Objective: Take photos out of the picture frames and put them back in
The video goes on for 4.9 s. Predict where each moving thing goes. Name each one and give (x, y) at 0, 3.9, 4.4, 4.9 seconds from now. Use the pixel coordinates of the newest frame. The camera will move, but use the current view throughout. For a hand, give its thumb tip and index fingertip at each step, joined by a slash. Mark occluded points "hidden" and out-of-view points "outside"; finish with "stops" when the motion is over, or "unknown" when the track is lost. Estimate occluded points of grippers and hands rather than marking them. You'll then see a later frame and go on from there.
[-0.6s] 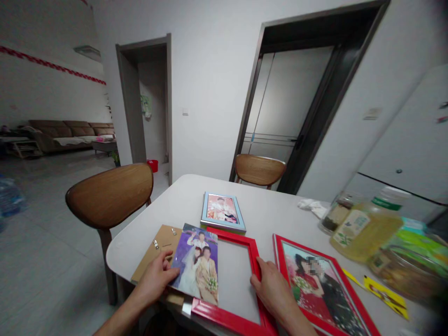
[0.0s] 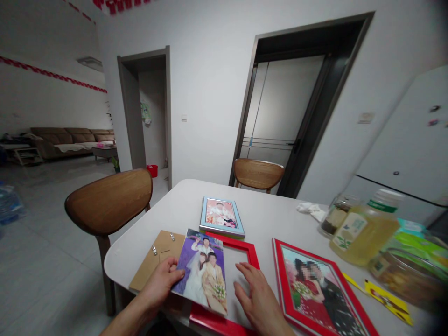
purple wedding photo with paper insert: (202, 271) (242, 270) (232, 277) (235, 278)
right hand: (239, 281)/(236, 265) (233, 256)/(220, 248) (243, 259)/(241, 254) (249, 267)/(244, 252)

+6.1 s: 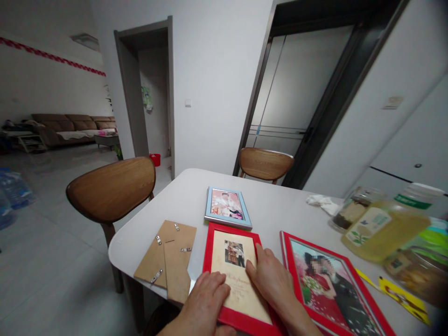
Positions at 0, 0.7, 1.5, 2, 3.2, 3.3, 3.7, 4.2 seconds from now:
purple wedding photo with paper insert: (237, 275) (231, 276) (248, 251) hidden hidden hidden hidden hidden
brown backing board with stand: (168, 257) (171, 261) (215, 265) (235, 267) (234, 262) stops
left hand: outside/(236, 293) (156, 290)/(162, 270) (201, 303)/(203, 274) (231, 309)/(230, 284) (232, 331)/(223, 301) stops
right hand: (253, 258)/(255, 249) (237, 254)/(237, 250) (233, 300)/(224, 276) (252, 304)/(247, 282) (243, 301)/(234, 286) (239, 313)/(228, 298) (234, 293)/(224, 275) (224, 260)/(213, 255)

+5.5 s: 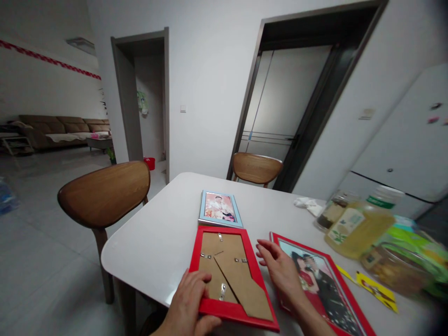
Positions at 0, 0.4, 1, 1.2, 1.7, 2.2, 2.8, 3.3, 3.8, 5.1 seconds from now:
red picture frame: (230, 273) (305, 279) (329, 286) (327, 284) (312, 276) stops
purple wedding photo with paper insert: hidden hidden (330, 285) (328, 283) (312, 276) stops
brown backing board with stand: (230, 271) (279, 265) hidden hidden hidden hidden hidden hidden hidden hidden
light blue picture frame: (220, 208) (220, 208) (220, 208) (220, 208) (220, 210) (229, 240) (222, 283) (220, 280) (218, 274) (218, 275)
brown backing board with stand: hidden hidden hidden hidden hidden hidden (220, 280) (214, 272) stops
pink portrait photo with paper insert: (220, 207) (220, 207) (220, 207) (220, 207) (220, 210) (224, 245) hidden hidden hidden hidden
left hand: (220, 321)/(211, 303) (291, 321)/(259, 261) (291, 303)/(284, 271) (274, 284)/(267, 256) (208, 233)/(211, 220) (225, 232)/(223, 219) (190, 273)/(188, 243) (195, 282)/(192, 248) (194, 278)/(193, 249) (193, 277)/(192, 250)
right hand: (257, 244)/(254, 241) (290, 272)/(278, 258) (348, 280)/(346, 276) (340, 267)/(342, 263) (234, 219)/(236, 216) (232, 248)/(239, 222) (201, 331)/(183, 305) (238, 270)/(232, 266) (207, 270)/(203, 270) (215, 301)/(213, 303)

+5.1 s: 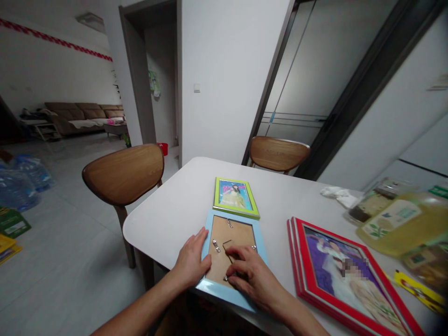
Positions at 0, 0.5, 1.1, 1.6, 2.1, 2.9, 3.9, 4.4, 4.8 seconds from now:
light blue picture frame: (234, 257) (234, 260) (233, 257) (244, 293) (241, 262) (237, 261) (234, 259) stops
brown backing board with stand: (234, 252) (234, 252) (231, 252) (213, 238) (179, 240) (166, 230) stops
pink portrait photo with paper insert: hidden hidden hidden (245, 264) (245, 264) (197, 234) (204, 215) (251, 261) (240, 254)
left hand: (207, 256)/(207, 231) (207, 258)/(210, 231) (211, 256)/(209, 233) (196, 224)/(196, 228) (168, 229)/(165, 215) (182, 240)/(186, 222) (194, 240)/(200, 223) (214, 262)/(210, 235) (226, 317)/(229, 270)
right hand: (230, 280)/(228, 281) (232, 225)/(228, 223) (237, 258)/(234, 244) (241, 235)/(241, 225) (264, 249)/(265, 231) (263, 248)/(266, 233) (220, 224)/(226, 209) (265, 243)/(263, 228) (253, 238)/(250, 229)

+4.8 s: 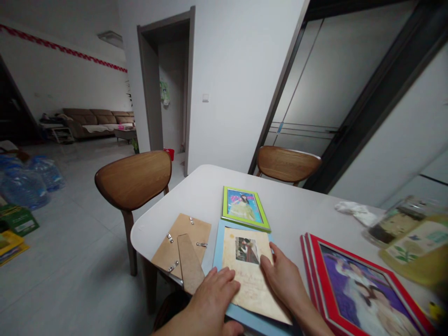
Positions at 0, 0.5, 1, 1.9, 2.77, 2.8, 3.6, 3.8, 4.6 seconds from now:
light blue picture frame: (245, 278) (245, 278) (245, 278) (246, 265) (247, 267) (247, 267) (249, 270) stops
brown backing board with stand: (184, 248) (185, 248) (191, 251) (245, 263) (247, 268) stops
left hand: outside/(240, 287) (189, 301)/(197, 257) (178, 279)/(180, 251) (240, 326)/(234, 292) (232, 318)/(228, 296) stops
right hand: (265, 253)/(261, 242) (243, 255)/(242, 245) (201, 284)/(194, 259) (262, 301)/(252, 279) (264, 270)/(260, 258) (267, 266)/(262, 258) (268, 267)/(264, 271) (266, 266)/(261, 264) (230, 246)/(227, 249)

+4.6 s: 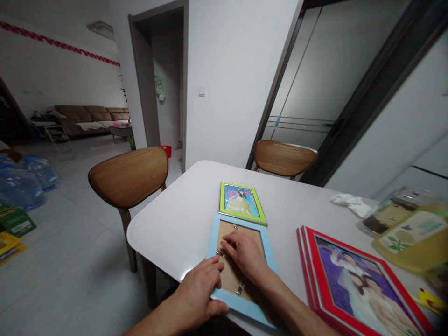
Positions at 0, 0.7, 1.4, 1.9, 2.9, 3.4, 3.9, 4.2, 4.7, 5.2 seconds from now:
light blue picture frame: (242, 267) (242, 270) (327, 260) (403, 298) (358, 282) stops
pink portrait photo with paper insert: hidden hidden (330, 255) (402, 294) hidden hidden hidden (360, 282) stops
lime green picture frame: (242, 203) (242, 203) (242, 203) (242, 203) hidden hidden (233, 246) (233, 252) (235, 247) (237, 248)
left hand: (226, 314)/(222, 291) (231, 331)/(227, 288) (316, 281)/(281, 238) (342, 315)/(340, 286) unknown
right hand: (226, 241)/(223, 244) (238, 221)/(238, 226) (313, 262)/(306, 245) (419, 296)/(411, 281) unknown

